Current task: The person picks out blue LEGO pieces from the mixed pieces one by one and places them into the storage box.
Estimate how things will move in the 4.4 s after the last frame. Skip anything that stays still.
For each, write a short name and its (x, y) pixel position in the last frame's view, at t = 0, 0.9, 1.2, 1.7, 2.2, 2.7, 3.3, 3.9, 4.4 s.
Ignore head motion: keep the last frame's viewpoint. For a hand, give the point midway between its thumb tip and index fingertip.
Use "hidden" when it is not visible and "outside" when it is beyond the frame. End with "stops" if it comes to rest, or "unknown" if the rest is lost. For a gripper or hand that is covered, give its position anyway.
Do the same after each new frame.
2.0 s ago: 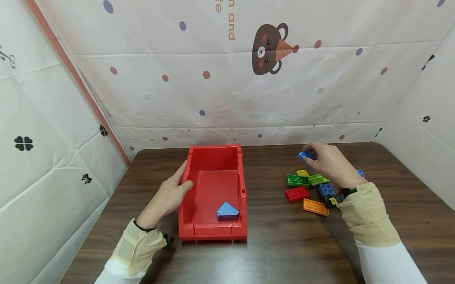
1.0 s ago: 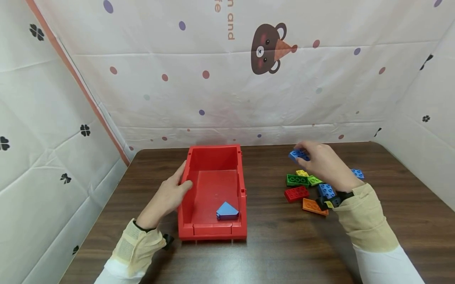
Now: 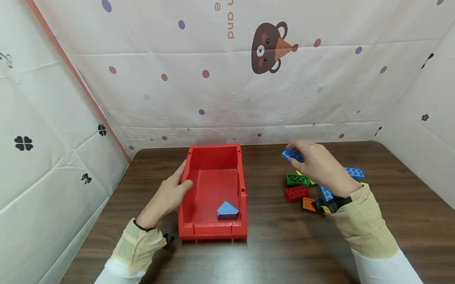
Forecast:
blue 2x4 LEGO brick: (293, 155) (284, 159) (279, 161) (272, 164) (265, 166) (256, 167) (244, 170) (233, 173) (228, 177)
right hand: (290, 156) (281, 160) (276, 162) (268, 165) (261, 167) (251, 169) (239, 173) (226, 177) (222, 181)

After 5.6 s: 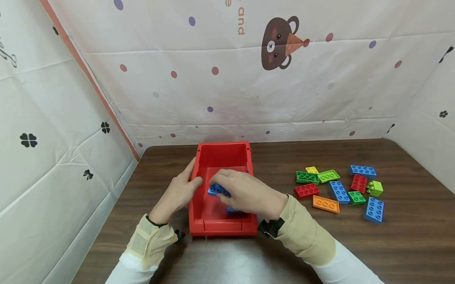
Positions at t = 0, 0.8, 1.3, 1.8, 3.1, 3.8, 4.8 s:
blue 2x4 LEGO brick: (220, 190) (215, 198) (213, 202) (212, 204) (210, 209) stops
right hand: (213, 195) (210, 205) (209, 208) (208, 210) (206, 216) stops

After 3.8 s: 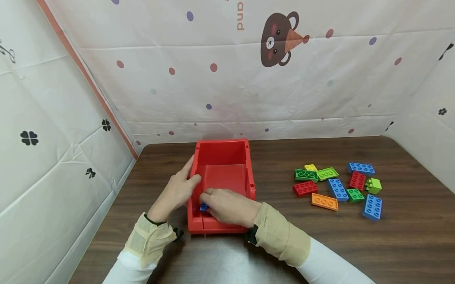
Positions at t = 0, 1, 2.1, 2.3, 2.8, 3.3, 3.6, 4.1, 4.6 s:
right hand: (205, 213) (206, 213) (207, 213) (207, 213) (207, 214) (208, 208) (209, 201) (219, 185) (233, 171)

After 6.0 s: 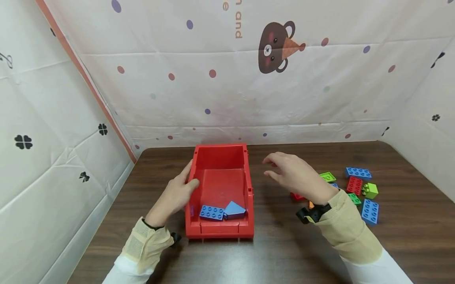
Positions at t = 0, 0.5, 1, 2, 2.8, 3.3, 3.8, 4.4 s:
right hand: (268, 172) (275, 170) (286, 167) (310, 169) (328, 173) (335, 179) (333, 183) (333, 187)

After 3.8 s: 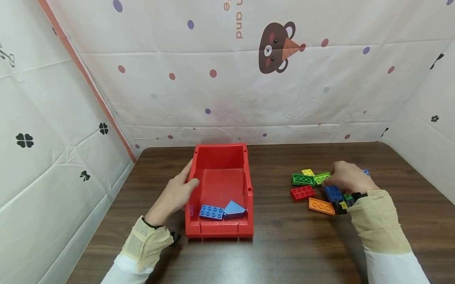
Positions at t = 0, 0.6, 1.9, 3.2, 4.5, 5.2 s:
long blue LEGO brick: (334, 193) (334, 193) (334, 195) (333, 196) (327, 184) (317, 183)
right hand: (333, 183) (332, 187) (334, 192) (332, 197) (328, 181) (316, 179)

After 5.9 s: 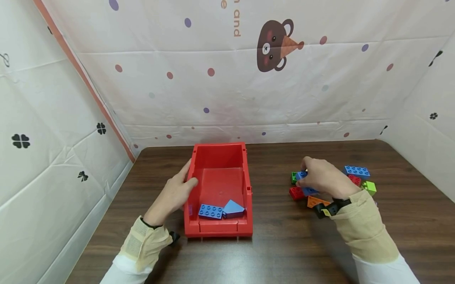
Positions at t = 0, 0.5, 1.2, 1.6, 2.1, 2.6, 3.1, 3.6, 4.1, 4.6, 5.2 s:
long blue LEGO brick: (306, 184) (298, 184) (292, 182) (291, 181) (282, 180) (272, 179) (263, 176) (256, 173) (245, 170) (237, 169) (229, 169)
right hand: (304, 181) (295, 180) (288, 179) (287, 179) (276, 178) (266, 178) (257, 177) (250, 174) (241, 172) (233, 172) (223, 171)

